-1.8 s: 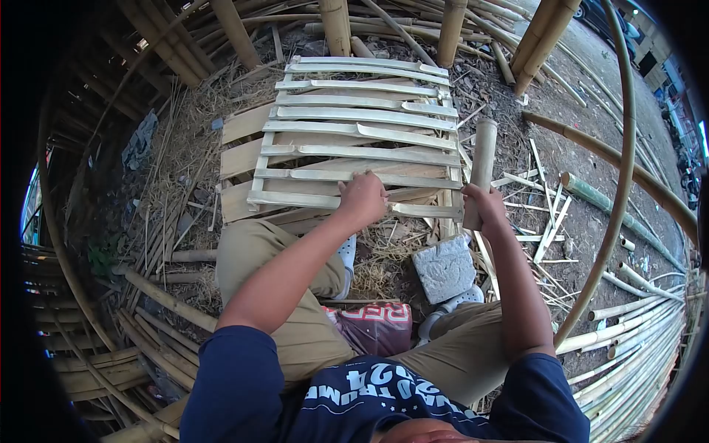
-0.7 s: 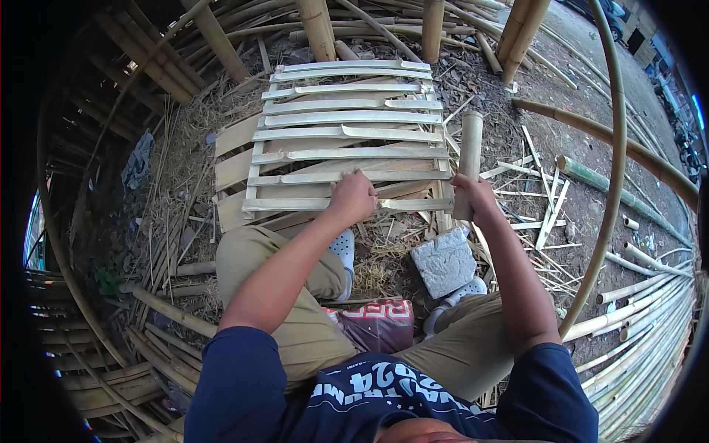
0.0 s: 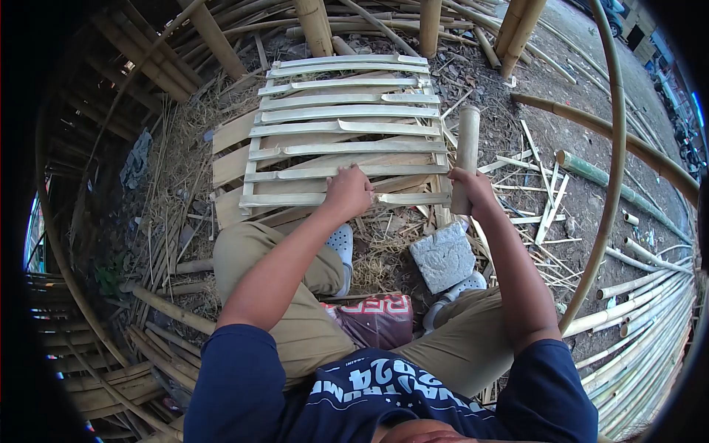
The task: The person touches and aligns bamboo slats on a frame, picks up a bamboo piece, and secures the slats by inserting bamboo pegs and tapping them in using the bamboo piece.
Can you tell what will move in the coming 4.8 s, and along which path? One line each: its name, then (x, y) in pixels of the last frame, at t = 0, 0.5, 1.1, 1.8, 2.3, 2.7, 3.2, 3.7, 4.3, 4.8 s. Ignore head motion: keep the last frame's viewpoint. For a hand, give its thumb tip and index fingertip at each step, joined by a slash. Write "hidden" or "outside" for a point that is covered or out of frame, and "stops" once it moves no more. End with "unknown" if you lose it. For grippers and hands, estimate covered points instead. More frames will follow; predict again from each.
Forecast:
short thick bamboo piece: (465, 161) (476, 155) (477, 154) (490, 152) (490, 153) (479, 156) (479, 172) (480, 174) (477, 179) (478, 180)
small thin peg: hidden (391, 172) (446, 158) (448, 167) (447, 166) (447, 166) (445, 169) (446, 169) hidden hidden
left hand: (368, 195)/(368, 193) (390, 175)/(389, 169) (445, 162)/(444, 156) (444, 167)/(445, 162) (448, 169)/(443, 163) (447, 167)/(443, 163) (446, 174)/(439, 167) stops
right hand: (450, 174)/(455, 177) (460, 165)/(462, 171) (463, 167)/(464, 170) (477, 163)/(477, 167) (477, 168)/(477, 168) (484, 189)/(491, 180) (496, 208)/(501, 197) (500, 208)/(503, 194) stops

